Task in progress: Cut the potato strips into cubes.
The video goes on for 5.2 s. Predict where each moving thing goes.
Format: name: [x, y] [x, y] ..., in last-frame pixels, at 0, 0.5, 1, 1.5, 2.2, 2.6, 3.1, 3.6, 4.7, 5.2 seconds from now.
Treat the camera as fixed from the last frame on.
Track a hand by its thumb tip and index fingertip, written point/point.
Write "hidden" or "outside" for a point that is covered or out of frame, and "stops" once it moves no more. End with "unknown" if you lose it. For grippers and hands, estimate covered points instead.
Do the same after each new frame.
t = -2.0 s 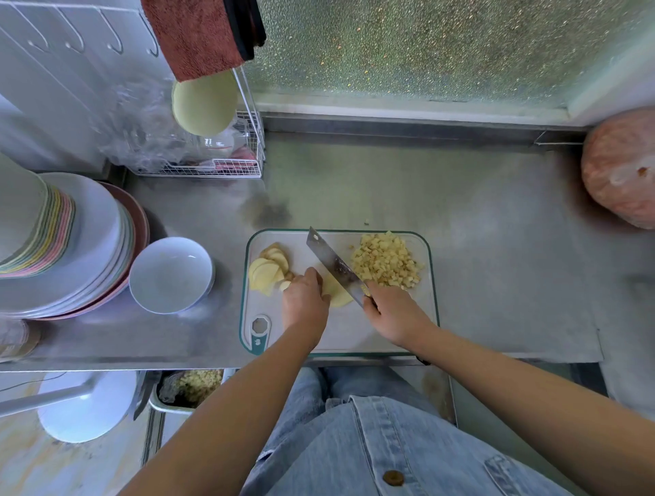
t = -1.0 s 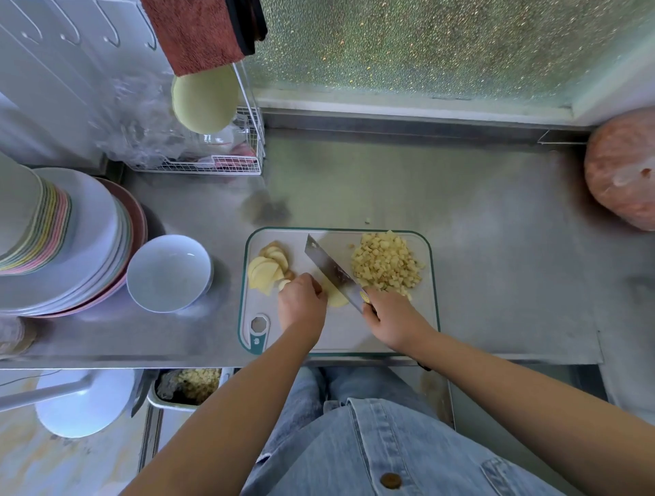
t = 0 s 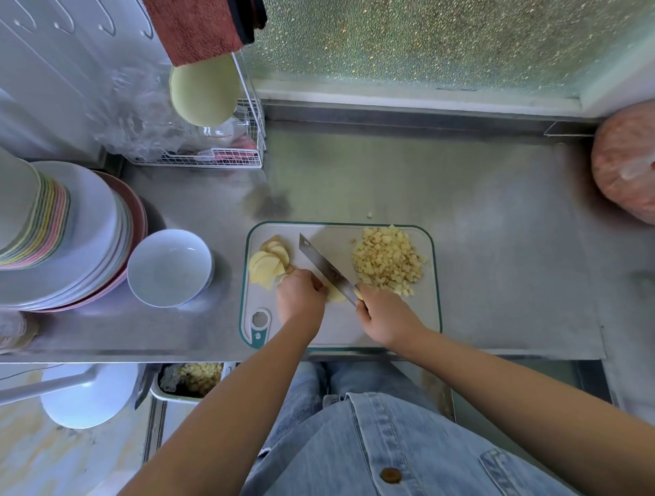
cleaver with black handle: [339, 279] [343, 273] [334, 282] [339, 288] [346, 272] [314, 289] [312, 302] [305, 305] [334, 270] [361, 269]
potato slices cut into strips: [331, 288] [331, 288] [331, 288] [331, 288] [331, 288] [326, 283] [313, 281] [306, 282] [330, 293] [330, 293]
left hand: [315, 287]/[318, 291] [321, 287]/[316, 295] [317, 288]/[315, 295] [316, 288]/[314, 296] [316, 264]/[320, 288] [289, 276]/[305, 286] [278, 277]/[294, 294] [273, 277]/[287, 300] [297, 249]/[313, 272] [322, 243]/[340, 264]
right hand: [359, 298]/[358, 299] [363, 294]/[360, 293] [354, 302]/[355, 306] [362, 308]/[370, 314] [363, 297]/[367, 295] [344, 315]/[332, 297] [332, 289]/[325, 280] [332, 282]/[314, 288] [344, 283]/[319, 257] [389, 267]/[375, 255]

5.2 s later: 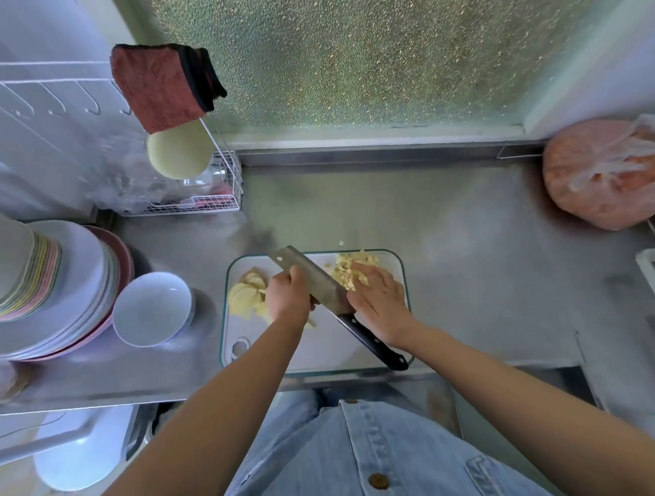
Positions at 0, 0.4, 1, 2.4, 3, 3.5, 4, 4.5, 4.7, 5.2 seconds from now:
cleaver with black handle: [330, 295] [318, 277] [334, 276] [349, 279] [338, 286] [335, 288] [334, 295] [330, 296] [328, 297] [321, 290]
potato slices cut into strips: [310, 321] [310, 321] [310, 321] [313, 314] [310, 301] [312, 299] [310, 301] [308, 301] [306, 300] [291, 303]
left hand: [292, 273]/[309, 291] [288, 259]/[305, 275] [283, 296]/[279, 280] [291, 338]/[292, 326] [308, 298]/[300, 291] [306, 295]/[311, 284] [306, 303]/[305, 301] [309, 318]/[305, 303] [308, 317]/[303, 305] [306, 334]/[296, 311]
right hand: [352, 290]/[345, 280] [339, 306]/[329, 284] [353, 302]/[365, 303] [365, 306]/[369, 312] [357, 315]/[370, 319] [355, 318]/[366, 321] [353, 326]/[363, 329] [350, 317]/[352, 320] [346, 319]/[344, 316] [340, 315]/[342, 318]

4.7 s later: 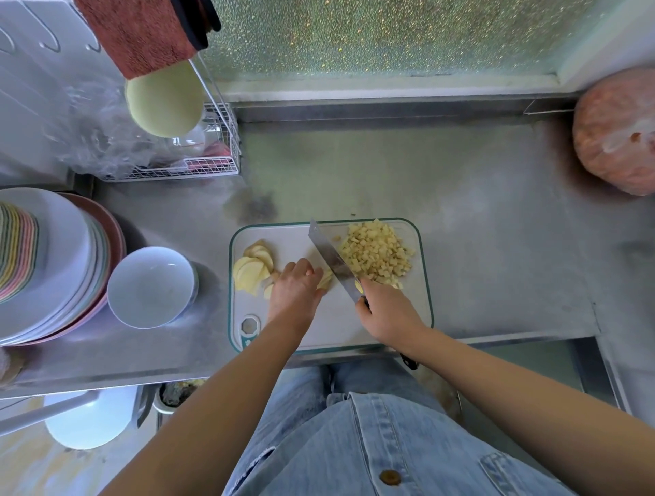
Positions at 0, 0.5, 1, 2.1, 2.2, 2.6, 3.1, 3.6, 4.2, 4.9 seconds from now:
cleaver with black handle: [343, 272] [336, 265] [330, 272] [328, 269] [328, 266] [324, 278] [325, 267] [317, 279] stops
potato slices cut into strips: [324, 279] [308, 284] stops
left hand: [320, 292]/[314, 279] [318, 310]/[307, 286] [316, 307]/[308, 293] [314, 304]/[304, 288] [314, 305]/[301, 283] [311, 295]/[301, 281] [310, 306]/[297, 285] [302, 301]/[295, 293] [300, 299]/[289, 289] [304, 296]/[294, 288]
right hand: [362, 295]/[360, 292] [357, 292]/[359, 295] [351, 300]/[350, 298] [347, 297]/[351, 303] [348, 295]/[352, 303] [343, 303]/[341, 300] [343, 296]/[343, 299] [339, 306]/[341, 308] [338, 304]/[342, 309] [338, 302]/[337, 300]

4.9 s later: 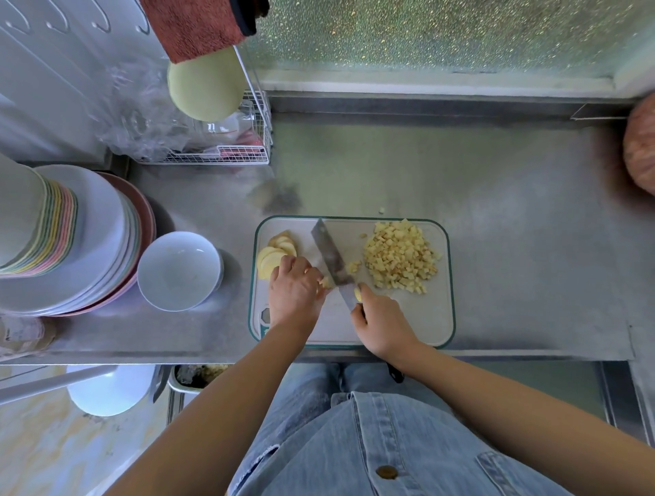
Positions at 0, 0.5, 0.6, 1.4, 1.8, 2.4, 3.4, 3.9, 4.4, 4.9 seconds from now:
cleaver with black handle: [341, 275] [360, 274] [362, 275] [363, 265] [365, 279] [369, 279] [345, 264] [369, 259] [373, 267] [377, 268]
stack of potato slices: [269, 262] [269, 262] [269, 262] [269, 262] [269, 262] [269, 262] [275, 258] [312, 259] [317, 277] [321, 278]
left hand: [325, 293]/[315, 284] [331, 281]/[329, 273] [335, 281]/[332, 274] [342, 281]/[338, 273] [301, 294]/[304, 286] [291, 290]/[292, 270] [275, 259]/[265, 240] [309, 253]/[306, 258] [308, 272]/[305, 265] [313, 264]/[312, 263]
right hand: [359, 302]/[358, 300] [381, 302]/[386, 305] [381, 304]/[385, 306] [378, 291]/[378, 293] [380, 303]/[388, 312] [383, 302]/[392, 311] [358, 284]/[363, 289] [380, 276]/[392, 292] [383, 283]/[397, 300] [387, 285]/[402, 301]

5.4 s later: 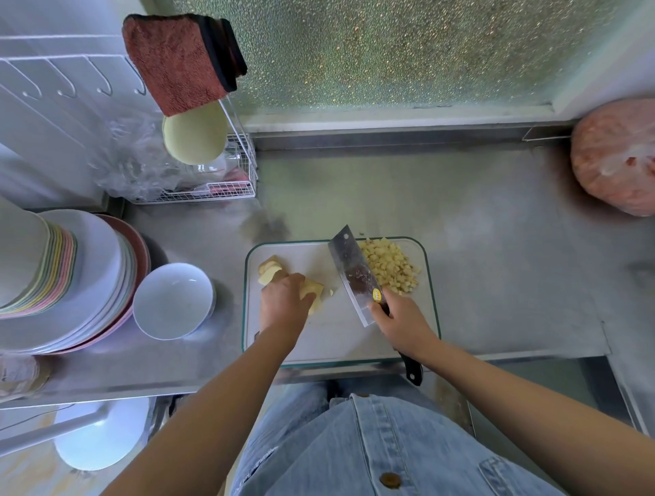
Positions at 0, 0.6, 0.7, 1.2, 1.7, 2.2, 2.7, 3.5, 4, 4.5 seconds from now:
cleaver with black handle: [359, 285] [355, 290] [356, 290] [358, 291] [356, 291] [357, 290] [339, 300] [355, 296] stops
stack of potato slices: [311, 292] [314, 291] [313, 292] [311, 294] [309, 295] [310, 292] [277, 276] [332, 295] [333, 295] [329, 298]
left hand: [311, 289]/[302, 279] [315, 293]/[302, 282] [314, 294]/[300, 283] [314, 287]/[307, 283] [307, 292]/[304, 283] [310, 288]/[303, 268] [275, 269]/[266, 268] [324, 294]/[314, 286] [335, 303]/[323, 278] [333, 303]/[320, 283]
right hand: [371, 301]/[386, 314] [368, 307]/[381, 321] [369, 308]/[381, 321] [370, 309]/[385, 323] [369, 309]/[381, 323] [369, 309]/[381, 323] [355, 321]/[366, 333] [375, 315]/[381, 322] [375, 327]/[376, 328] [376, 323]/[380, 326]

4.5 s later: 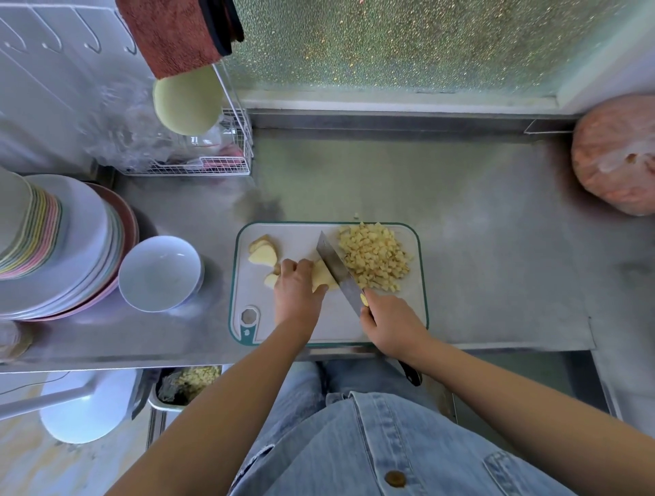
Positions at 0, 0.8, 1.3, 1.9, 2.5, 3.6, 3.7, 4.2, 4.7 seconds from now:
cleaver with black handle: [347, 282] [336, 279] [335, 269] [330, 275] [331, 268] [325, 271] [325, 273] [322, 277] [316, 275]
left hand: [323, 284]/[311, 264] [320, 282]/[315, 274] [319, 285]/[315, 277] [316, 284]/[312, 280] [311, 286]/[311, 282] [306, 281]/[305, 278] [306, 280]/[305, 275] [307, 284]/[306, 282] [305, 284]/[310, 282]
right hand: [364, 305]/[368, 309] [352, 302]/[350, 294] [350, 290]/[349, 290] [346, 294]/[345, 293] [349, 290]/[350, 293] [343, 293]/[345, 296] [344, 294]/[344, 294] [341, 298]/[339, 297] [335, 300]/[335, 295]

